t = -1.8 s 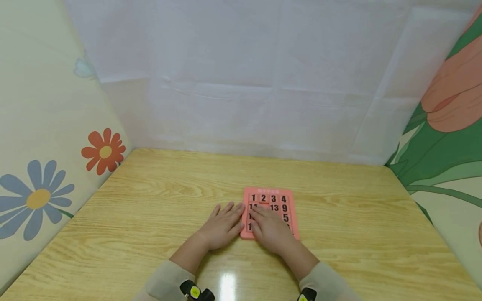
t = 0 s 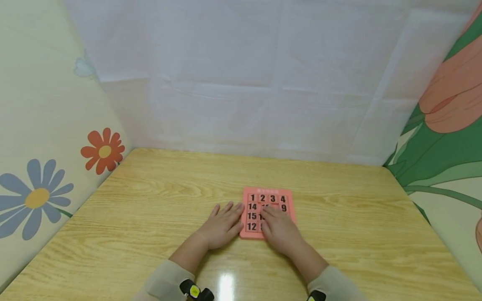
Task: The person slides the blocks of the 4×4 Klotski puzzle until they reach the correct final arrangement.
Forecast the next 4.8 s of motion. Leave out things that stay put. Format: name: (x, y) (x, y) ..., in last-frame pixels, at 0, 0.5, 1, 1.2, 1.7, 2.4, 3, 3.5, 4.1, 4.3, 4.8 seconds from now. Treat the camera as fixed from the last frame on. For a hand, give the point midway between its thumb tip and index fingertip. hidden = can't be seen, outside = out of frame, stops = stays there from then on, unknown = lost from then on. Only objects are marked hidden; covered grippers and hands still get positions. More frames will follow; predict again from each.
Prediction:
pink number 9 tile: (284, 208) (284, 208) (284, 208) (284, 208) (284, 208) (280, 208) hidden hidden (273, 208) stops

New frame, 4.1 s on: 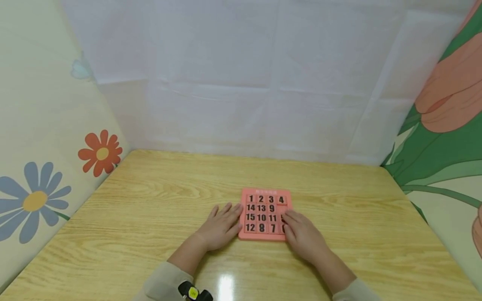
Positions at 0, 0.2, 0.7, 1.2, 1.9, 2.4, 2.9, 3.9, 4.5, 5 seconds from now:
pink number 5 tile: (283, 218) (283, 218) (283, 218) (283, 217) (283, 210) stops
pink number 6 tile: (284, 228) (284, 228) (284, 228) (284, 228) (284, 228) (284, 228) (284, 228) (284, 227) (283, 220) (283, 219)
right hand: (267, 219) (269, 222) (268, 224) (267, 221) (267, 214) (266, 212) (268, 223) (269, 233) (268, 225) (268, 223)

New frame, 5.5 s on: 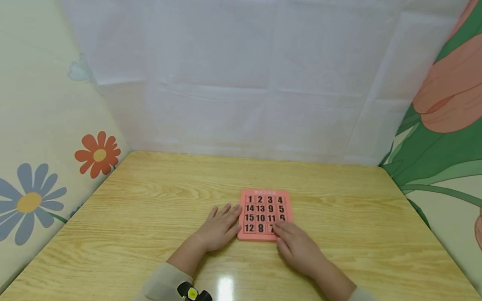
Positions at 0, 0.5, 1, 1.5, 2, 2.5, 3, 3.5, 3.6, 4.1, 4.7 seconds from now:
pink number 7 tile: (272, 228) (272, 229) (279, 229) (283, 229) stops
pink number 8 tile: (261, 228) (261, 228) (261, 228) (261, 228) (261, 228) (261, 228) (262, 229) (268, 229) stops
right hand: (259, 231) (251, 237) (256, 237) (261, 237) (261, 236) (245, 235) (242, 235) (248, 236) (250, 236) (253, 235) (244, 234)

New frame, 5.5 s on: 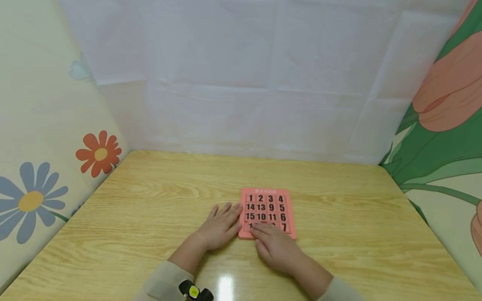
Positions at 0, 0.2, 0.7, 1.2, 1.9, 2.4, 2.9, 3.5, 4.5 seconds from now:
pink number 15 tile: (250, 217) (250, 217) (250, 217) (250, 217) (250, 217) (250, 224) stops
right hand: (237, 233) (240, 233) (245, 233) (244, 231) (234, 221) (234, 228) (234, 232) (236, 217) (233, 222)

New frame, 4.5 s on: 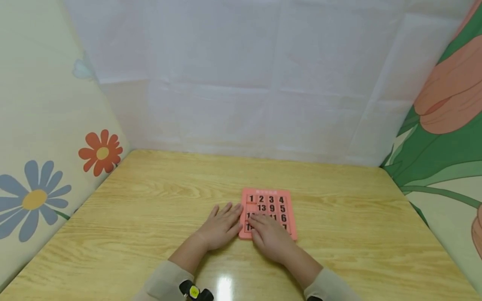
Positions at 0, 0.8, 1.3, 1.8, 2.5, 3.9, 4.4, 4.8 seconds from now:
pink number 13 tile: (261, 208) (261, 208) (257, 208) (253, 208) stops
pink number 9 tile: (272, 208) (272, 208) (272, 208) (272, 208) (272, 208) (262, 208) stops
right hand: (234, 222) (243, 214) (240, 214) (236, 215) (243, 214) (239, 215) (254, 213) (261, 213)

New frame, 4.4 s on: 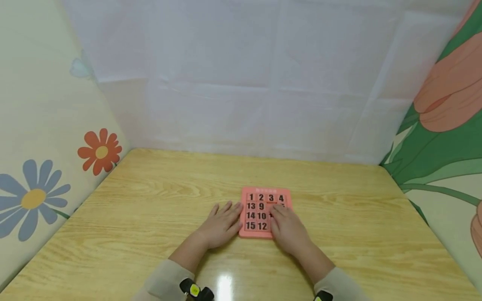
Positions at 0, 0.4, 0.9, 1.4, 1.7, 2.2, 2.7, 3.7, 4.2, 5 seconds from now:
pink number 5 tile: (282, 207) (281, 207) (273, 206) stops
pink number 7 tile: hidden hidden hidden hidden hidden (284, 227) (284, 227) (284, 227) (284, 225) (283, 217)
right hand: (254, 212) (260, 211) (251, 213) (250, 213) (261, 216) (269, 219) (268, 212) (269, 226) (267, 232) (266, 222)

